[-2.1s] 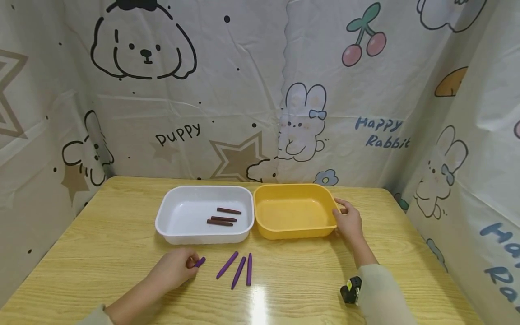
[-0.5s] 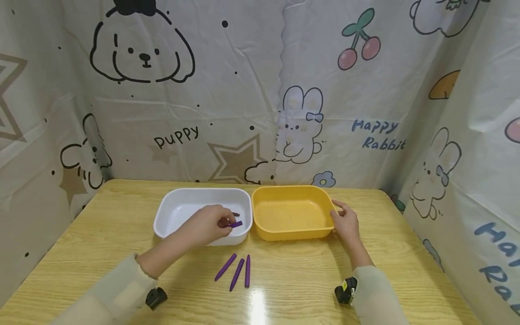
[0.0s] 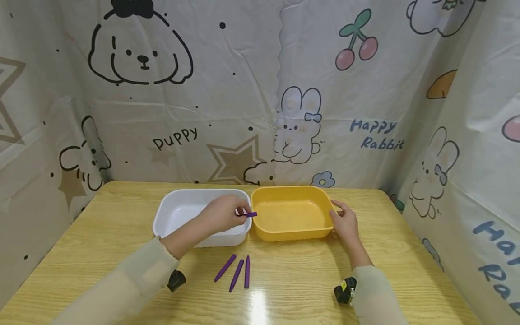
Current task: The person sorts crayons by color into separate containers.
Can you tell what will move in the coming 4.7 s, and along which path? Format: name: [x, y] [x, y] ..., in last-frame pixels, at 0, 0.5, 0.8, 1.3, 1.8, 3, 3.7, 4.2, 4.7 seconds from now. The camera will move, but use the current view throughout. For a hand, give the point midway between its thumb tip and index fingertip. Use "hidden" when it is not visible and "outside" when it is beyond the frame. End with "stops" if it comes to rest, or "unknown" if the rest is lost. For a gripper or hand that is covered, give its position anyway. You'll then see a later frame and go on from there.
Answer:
purple crayon: [248, 215] [261, 210] [268, 208] [276, 208] [278, 213] [271, 223] stops
left hand: [248, 216] [261, 211] [268, 208] [275, 208] [277, 213] [277, 212] [271, 215] [255, 230] [238, 247]

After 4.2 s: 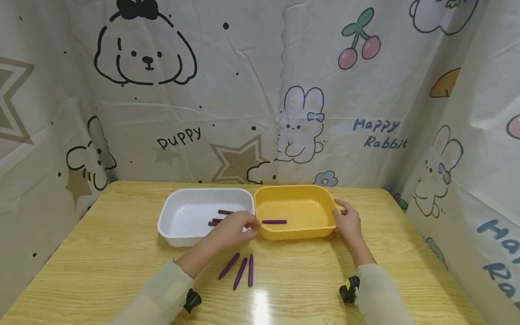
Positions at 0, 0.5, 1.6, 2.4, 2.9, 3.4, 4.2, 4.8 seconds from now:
purple crayon: [229, 265] [229, 265] [231, 258] [239, 249] [246, 233] [255, 223] [270, 212] [275, 206]
left hand: [258, 228] [242, 246] [233, 257] [241, 249] [249, 234] [256, 225] [271, 213] [275, 206]

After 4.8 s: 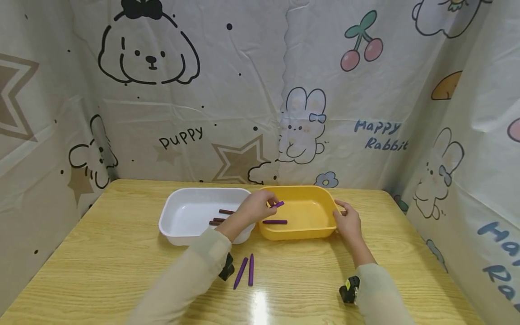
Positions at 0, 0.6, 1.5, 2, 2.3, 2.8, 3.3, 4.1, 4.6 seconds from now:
purple crayon: [277, 206] [281, 212] [277, 222] stops
left hand: [276, 206] [281, 213] [281, 215] [278, 210] [274, 211] [263, 216] [254, 230] [244, 258] [245, 266]

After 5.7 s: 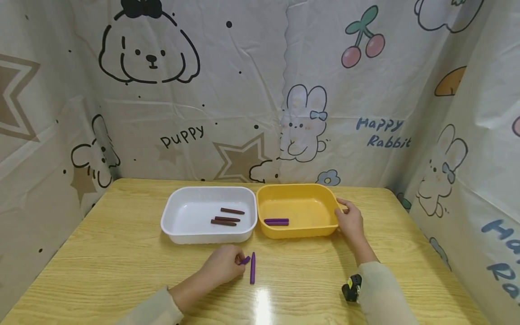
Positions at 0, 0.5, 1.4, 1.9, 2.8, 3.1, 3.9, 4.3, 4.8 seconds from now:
purple crayon: [245, 262] [245, 249] [257, 219] [265, 205] [277, 201] [278, 202] [280, 215] [280, 209] [274, 210]
left hand: [243, 264] [245, 250] [258, 221] [265, 206] [278, 202] [278, 202] [279, 212] [280, 208] [277, 206]

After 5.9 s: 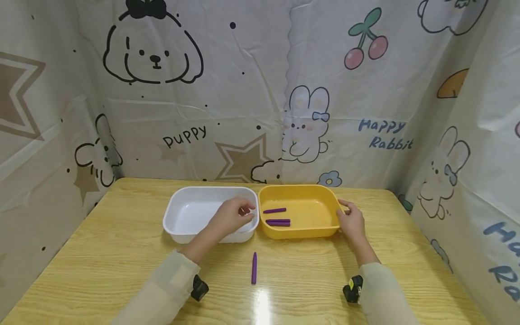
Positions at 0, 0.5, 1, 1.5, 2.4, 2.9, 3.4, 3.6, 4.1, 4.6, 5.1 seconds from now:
purple crayon: [254, 268] [254, 268] [254, 268] [254, 268] [256, 261] [262, 250] [275, 225] [287, 217] [288, 207] [285, 216] [289, 216]
left hand: [255, 212] [246, 223] [242, 246] [254, 256] [252, 262] [260, 249] [276, 226] [283, 219] [287, 208] [282, 211] [281, 208]

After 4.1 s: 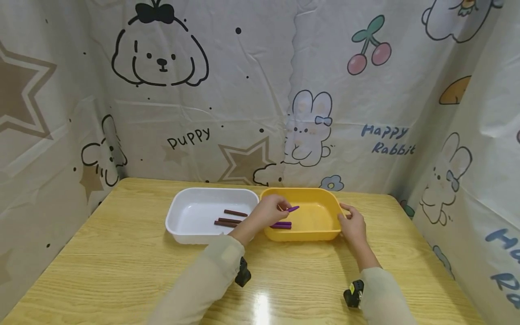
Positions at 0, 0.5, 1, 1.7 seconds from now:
left hand: [288, 211] [283, 214] [283, 210] [268, 206]

